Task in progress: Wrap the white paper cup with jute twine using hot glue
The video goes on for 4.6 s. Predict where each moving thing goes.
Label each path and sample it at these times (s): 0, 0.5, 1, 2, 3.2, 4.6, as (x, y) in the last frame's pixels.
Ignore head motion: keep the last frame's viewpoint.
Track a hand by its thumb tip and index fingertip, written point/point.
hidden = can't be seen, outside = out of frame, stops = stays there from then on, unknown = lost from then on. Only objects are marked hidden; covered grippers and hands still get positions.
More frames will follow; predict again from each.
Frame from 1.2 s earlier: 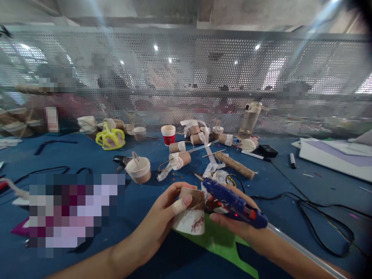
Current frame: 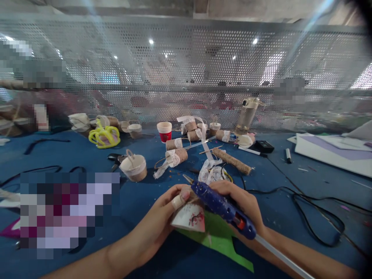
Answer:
white paper cup wrapped in jute twine: (191, 212) (188, 204) (185, 202) (188, 206) (192, 210) (193, 208)
blue hot glue gun: (221, 208) (227, 206) (231, 199) (230, 191) stops
left hand: (190, 192)/(193, 195) (187, 188)/(189, 189) (186, 187)/(184, 184) (188, 192)/(183, 186) (190, 198)/(188, 187) (187, 192)/(191, 183)

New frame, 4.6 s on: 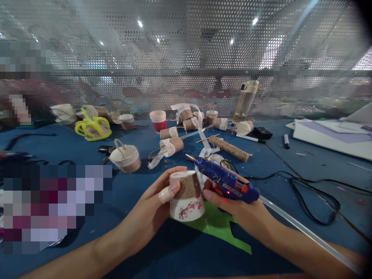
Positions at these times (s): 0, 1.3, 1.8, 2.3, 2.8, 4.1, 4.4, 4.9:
white paper cup wrapped in jute twine: (187, 197) (178, 192) (188, 241) (181, 200) (170, 185) stops
blue hot glue gun: (226, 179) (236, 172) (229, 173) (250, 174) (244, 203) (242, 212) (242, 210) (243, 214)
left hand: (180, 180)/(185, 171) (175, 178)/(183, 168) (188, 220)/(209, 208) (175, 183)/(189, 171) (165, 173)/(173, 158) (168, 175)/(171, 156) (160, 172)/(168, 155) (159, 173)/(169, 155)
right hand: (203, 192)/(210, 189) (209, 184)/(215, 180) (205, 186)/(211, 181) (223, 182)/(230, 194) (223, 207)/(234, 211) (225, 214)/(241, 214) (225, 210)/(241, 211) (224, 216)/(242, 216)

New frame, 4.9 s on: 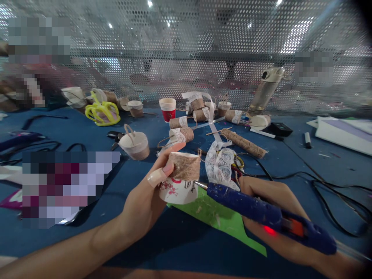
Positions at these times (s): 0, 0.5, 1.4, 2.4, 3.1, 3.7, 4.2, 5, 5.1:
white paper cup wrapped in jute twine: (182, 178) (182, 179) (179, 180) (176, 181) (182, 183) (180, 178) (199, 202) (193, 186) (194, 186)
blue hot glue gun: (264, 215) (267, 218) (265, 215) (264, 219) (266, 227) (260, 212) (271, 188) (262, 184) (260, 179)
left hand: (172, 162)/(181, 144) (173, 161)/(185, 148) (168, 161)/(182, 146) (163, 161)/(182, 150) (177, 166)/(188, 153) (175, 162)/(180, 151) (201, 189)/(202, 175) (196, 175)/(189, 166) (195, 175)/(188, 165)
right hand: (240, 214)/(263, 217) (239, 214)/(263, 217) (241, 213)/(261, 216) (240, 216)/(262, 217) (240, 216)/(262, 217) (241, 208)/(260, 212) (228, 193)/(231, 176) (226, 194)/(232, 190) (225, 192)/(234, 189)

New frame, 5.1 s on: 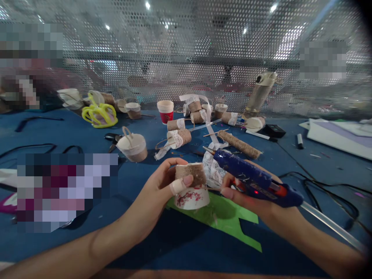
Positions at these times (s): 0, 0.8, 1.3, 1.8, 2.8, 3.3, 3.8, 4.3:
white paper cup wrapped in jute twine: (192, 186) (196, 191) (199, 193) (201, 195) (199, 198) (195, 195) (186, 198) (196, 229)
blue hot glue gun: (253, 178) (251, 171) (248, 173) (247, 174) (242, 179) (243, 179) (258, 172) (221, 145)
left hand: (192, 176)/(186, 166) (197, 182)/(189, 176) (199, 187)/(191, 178) (197, 194)/(192, 180) (199, 188)/(196, 179) (193, 180)/(195, 167) (187, 172)/(195, 173) (195, 195)/(215, 194)
right hand: (221, 192)/(229, 189) (221, 184)/(229, 189) (220, 185)/(227, 188) (218, 188)/(225, 187) (217, 192)/(224, 187) (217, 191)/(223, 185) (227, 182)/(231, 178) (202, 169)/(205, 164)

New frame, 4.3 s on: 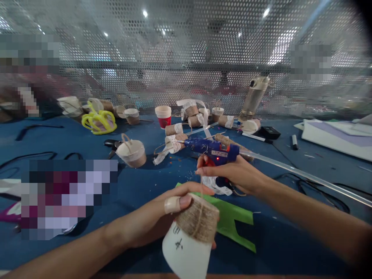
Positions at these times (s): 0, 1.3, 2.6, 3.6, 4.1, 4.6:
white paper cup wrapped in jute twine: (192, 232) (181, 199) (182, 198) (182, 195) (184, 192) (182, 192)
blue hot glue gun: (215, 150) (255, 218) (257, 224) (257, 223) (256, 223) (254, 222)
left hand: (191, 200)/(210, 198) (176, 169)/(186, 156) (179, 172)/(188, 158) (175, 170)/(186, 158) (178, 172)/(186, 157) (175, 170)/(185, 159)
right hand: (198, 174)/(201, 169) (234, 208)/(252, 216) (236, 206)/(252, 225) (239, 210)/(254, 217) unknown

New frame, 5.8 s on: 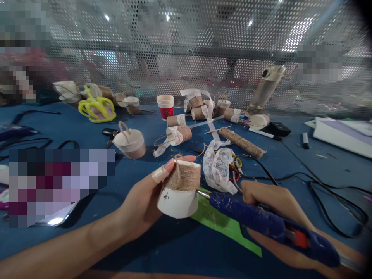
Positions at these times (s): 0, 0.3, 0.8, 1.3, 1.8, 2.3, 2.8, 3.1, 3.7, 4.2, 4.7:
white paper cup wrapped in jute twine: (180, 188) (180, 188) (180, 189) (194, 234) (201, 239) (192, 201) (196, 202) (199, 203) (206, 204) (207, 204) (200, 201)
blue hot glue gun: (266, 222) (266, 220) (269, 225) (272, 191) (260, 199) (279, 199) (269, 187) (266, 183) (259, 180) (258, 182) (255, 185)
left hand: (176, 159)/(192, 160) (174, 158)/(191, 160) (176, 158)/(193, 160) (206, 201)/(216, 199) (215, 205)/(218, 206) (194, 172)/(199, 179) (190, 173)/(200, 174) (190, 175)/(202, 174) (192, 180)/(206, 175) (191, 184)/(206, 176) (195, 186)/(198, 177)

